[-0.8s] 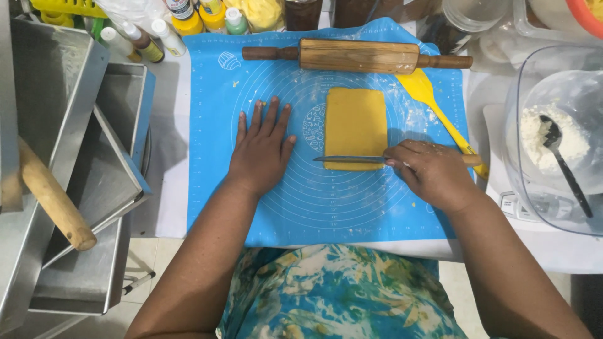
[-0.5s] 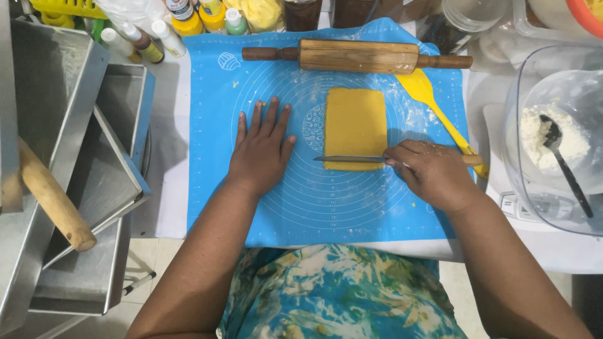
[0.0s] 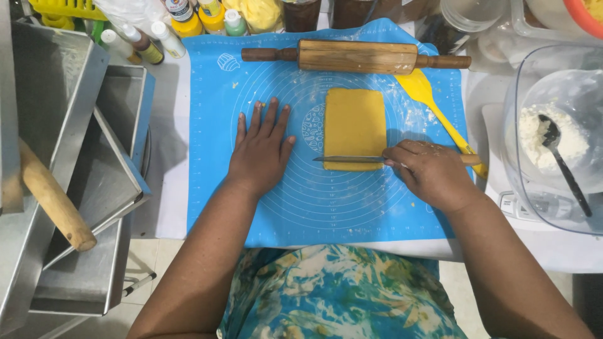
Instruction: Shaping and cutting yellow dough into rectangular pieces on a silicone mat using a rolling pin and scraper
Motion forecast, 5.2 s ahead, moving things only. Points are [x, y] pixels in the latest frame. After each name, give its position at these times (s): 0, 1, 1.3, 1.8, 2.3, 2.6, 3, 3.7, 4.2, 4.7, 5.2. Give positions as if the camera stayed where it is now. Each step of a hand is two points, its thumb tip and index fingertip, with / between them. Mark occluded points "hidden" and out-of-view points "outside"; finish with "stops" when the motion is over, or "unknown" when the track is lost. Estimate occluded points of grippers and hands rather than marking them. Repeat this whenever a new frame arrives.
long knife with wooden handle: [396, 160] [399, 172] [394, 173] [391, 165] [401, 155] [407, 144] [418, 136] [404, 178] [389, 179] [391, 175] [401, 175]
left hand: [293, 135]/[287, 109] [322, 179]/[323, 167] [369, 237]/[383, 218] [369, 245]/[393, 223] [369, 245]/[393, 223] [369, 245]/[392, 222] [374, 214]/[374, 168] [382, 195]/[380, 153] [378, 195]/[381, 154] [381, 173]/[386, 134] [388, 174]/[392, 133]
right hand: [393, 160]/[385, 157] [395, 175]/[391, 173] [390, 176]/[388, 176] [389, 165]/[385, 166] [399, 153]/[395, 154] [412, 146]/[405, 145] [420, 140]/[421, 138] [407, 169]/[412, 166] [390, 172]/[396, 170] [390, 165]/[397, 162] [399, 166]/[408, 162]

